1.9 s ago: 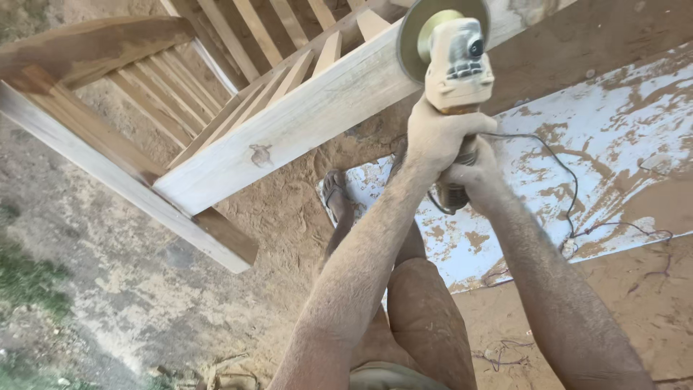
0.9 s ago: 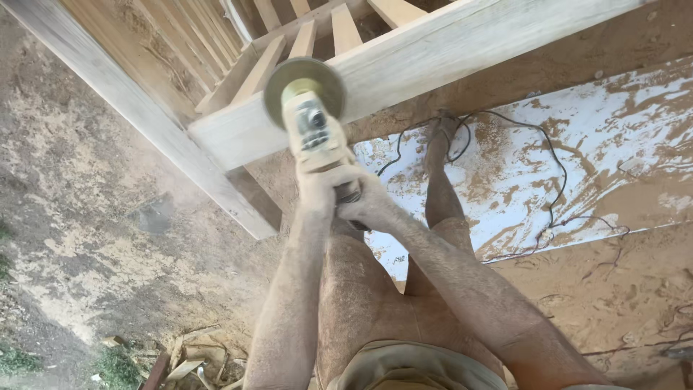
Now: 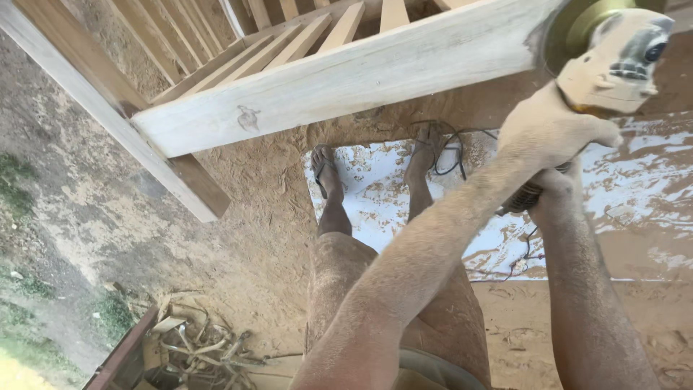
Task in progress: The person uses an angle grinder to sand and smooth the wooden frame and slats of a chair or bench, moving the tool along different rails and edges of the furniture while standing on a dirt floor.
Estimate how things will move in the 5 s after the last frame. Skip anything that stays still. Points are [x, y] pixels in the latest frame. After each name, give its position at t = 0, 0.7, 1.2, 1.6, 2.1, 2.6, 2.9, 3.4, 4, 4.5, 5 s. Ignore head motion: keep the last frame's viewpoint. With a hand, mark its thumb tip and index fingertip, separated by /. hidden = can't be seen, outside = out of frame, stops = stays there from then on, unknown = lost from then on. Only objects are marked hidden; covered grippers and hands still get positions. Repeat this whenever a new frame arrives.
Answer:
dusty corded angle grinder with sanding disc: [599, 89] [346, 145] [242, 171] [463, 141] outside [436, 114] outside outside outside outside outside
left hand: [611, 138]/[584, 94] [355, 180]/[353, 156] [274, 186]/[264, 162] [495, 171]/[486, 151] outside/[686, 92] [474, 136]/[462, 102] outside outside outside outside outside
right hand: [524, 170]/[531, 134] [334, 211]/[346, 188] [275, 225]/[286, 183] [455, 210]/[463, 186] [601, 166]/[594, 141] [467, 181]/[478, 137] [679, 128]/[665, 96] outside outside outside outside

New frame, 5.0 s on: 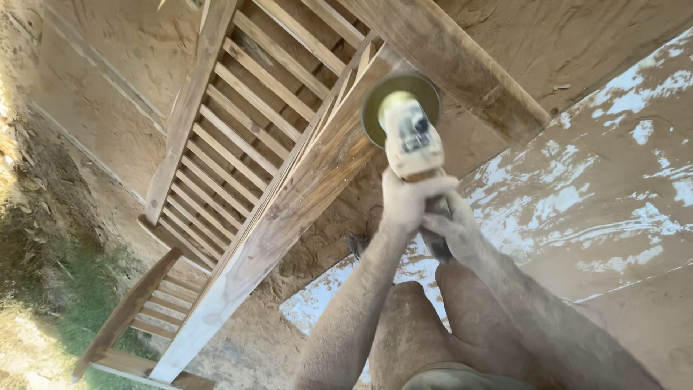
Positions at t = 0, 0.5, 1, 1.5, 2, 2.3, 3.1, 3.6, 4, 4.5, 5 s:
dusty corded angle grinder with sanding disc: [416, 155] [428, 163] [394, 139] [365, 173] [329, 221] [303, 255] [363, 189] [389, 138] [312, 226] [263, 292] [251, 316]
left hand: [447, 179]/[434, 164] [461, 182]/[446, 165] [430, 164]/[418, 158] [395, 197]/[384, 190] [348, 243]/[339, 234] [318, 273]/[312, 262] [391, 206]/[381, 197] [420, 159]/[405, 143] [325, 249]/[318, 243] [275, 306]/[269, 299] [264, 321]/[259, 306]
right hand: [422, 214]/[422, 186] [433, 213]/[428, 190] [416, 190]/[407, 178] [389, 218]/[383, 207] [353, 260]/[353, 247] [325, 288]/[328, 271] [391, 230]/[395, 207] [411, 184]/[408, 176] [340, 254]/[349, 251] [281, 316]/[290, 305] [275, 338]/[284, 309]

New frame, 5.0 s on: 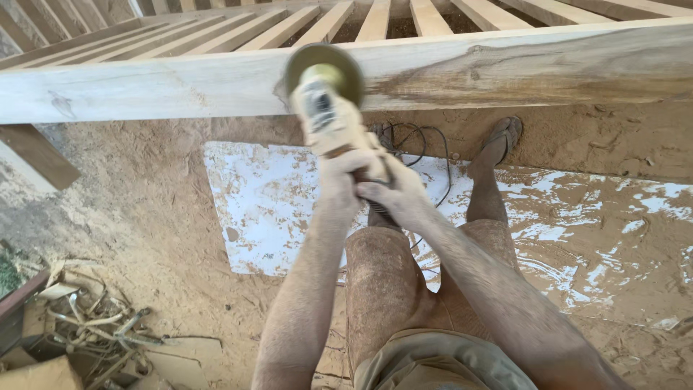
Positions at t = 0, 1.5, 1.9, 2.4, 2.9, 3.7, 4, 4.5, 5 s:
dusty corded angle grinder with sanding disc: [334, 130] outside outside [660, 146] [582, 143] [413, 148] [658, 146] outside [644, 134]
left hand: [373, 154]/[363, 127] outside outside outside/[684, 160] [615, 187]/[604, 164] [461, 184]/[452, 150] outside outside outside/[682, 154]
right hand: [360, 185]/[370, 156] [689, 211]/outside [637, 212]/[648, 189] [586, 211]/[594, 191] [527, 210]/[534, 193] [427, 215]/[446, 186] [593, 218]/[608, 198] outside [578, 210]/[590, 185]

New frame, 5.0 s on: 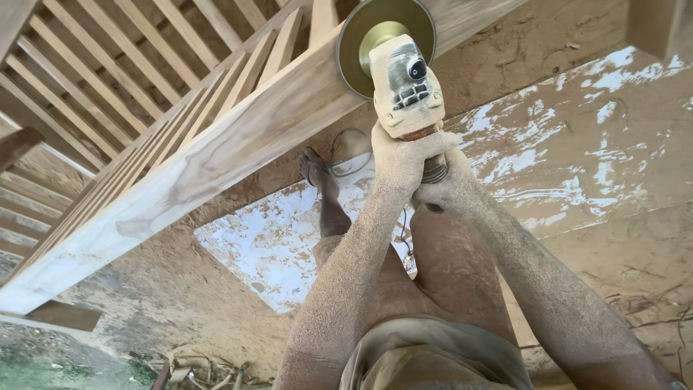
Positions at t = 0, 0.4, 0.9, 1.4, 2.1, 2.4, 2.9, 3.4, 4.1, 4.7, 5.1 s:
dusty corded angle grinder with sanding disc: [409, 109] [333, 161] [268, 197] [194, 235] [284, 173] [207, 224] [280, 215] [241, 215] [295, 169] [329, 143] [549, 77]
left hand: [451, 138]/[434, 118] [358, 187]/[345, 164] [285, 223]/[276, 204] [221, 252]/[211, 235] [300, 214]/[294, 185] [226, 246]/[218, 230] [291, 246]/[284, 224] [257, 246]/[252, 227] [313, 217]/[311, 186] [364, 169]/[354, 162] [597, 111]/[581, 94]
right hand: [409, 192]/[416, 161] [343, 223]/[350, 203] [286, 251]/[294, 225] [238, 276]/[243, 240] [298, 238]/[299, 217] [237, 277]/[243, 246] [304, 268]/[310, 238] [268, 270]/[267, 241] [293, 236]/[299, 210] [352, 214]/[357, 175] [541, 179]/[541, 130]

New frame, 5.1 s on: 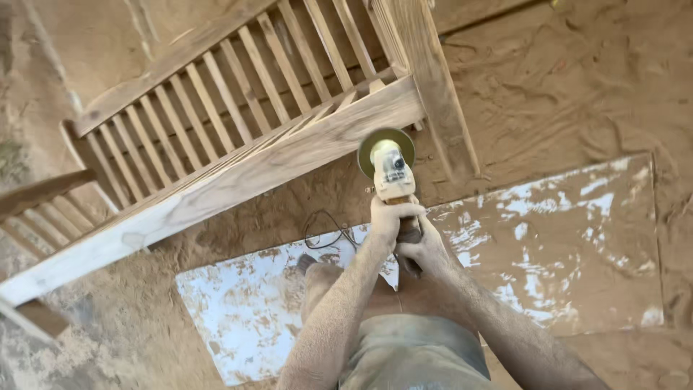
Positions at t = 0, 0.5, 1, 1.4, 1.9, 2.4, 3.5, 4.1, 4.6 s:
dusty corded angle grinder with sanding disc: [394, 186] [423, 219] [463, 214] [478, 162] outside [406, 1] outside outside outside
left hand: [418, 208]/[410, 197] [467, 228]/[449, 218] [490, 199]/[472, 194] [481, 147]/[477, 142] outside outside outside outside outside
right hand: [393, 246]/[399, 218] [469, 274]/[449, 231] [554, 225]/[512, 196] [547, 157]/[518, 133] [498, 13]/outside [483, 12]/outside [474, 6]/outside outside [500, 9]/[466, 1]

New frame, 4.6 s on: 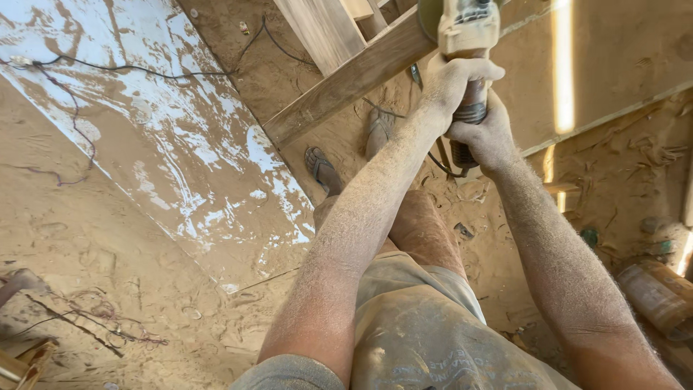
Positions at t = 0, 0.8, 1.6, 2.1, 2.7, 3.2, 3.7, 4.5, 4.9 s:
dusty corded angle grinder with sanding disc: [468, 43] [380, 96] [303, 154] [398, 111] [435, 95] [415, 95] [505, 64] [319, 163] [356, 146]
left hand: [493, 72]/[483, 59] [405, 121]/[399, 107] [320, 169]/[319, 154] [417, 141]/[413, 127] [455, 113]/[442, 92] [441, 116]/[438, 106] [526, 98]/[516, 91] [341, 181]/[341, 169] [379, 163]/[371, 152]
right hand: [445, 130]/[455, 97] [381, 170]/[389, 141] [319, 211]/[323, 187] [383, 186]/[388, 167] [446, 173]/[448, 139] [424, 169]/[426, 142] [482, 155]/[481, 132] [330, 217]/[335, 191] [387, 209]/[387, 182]

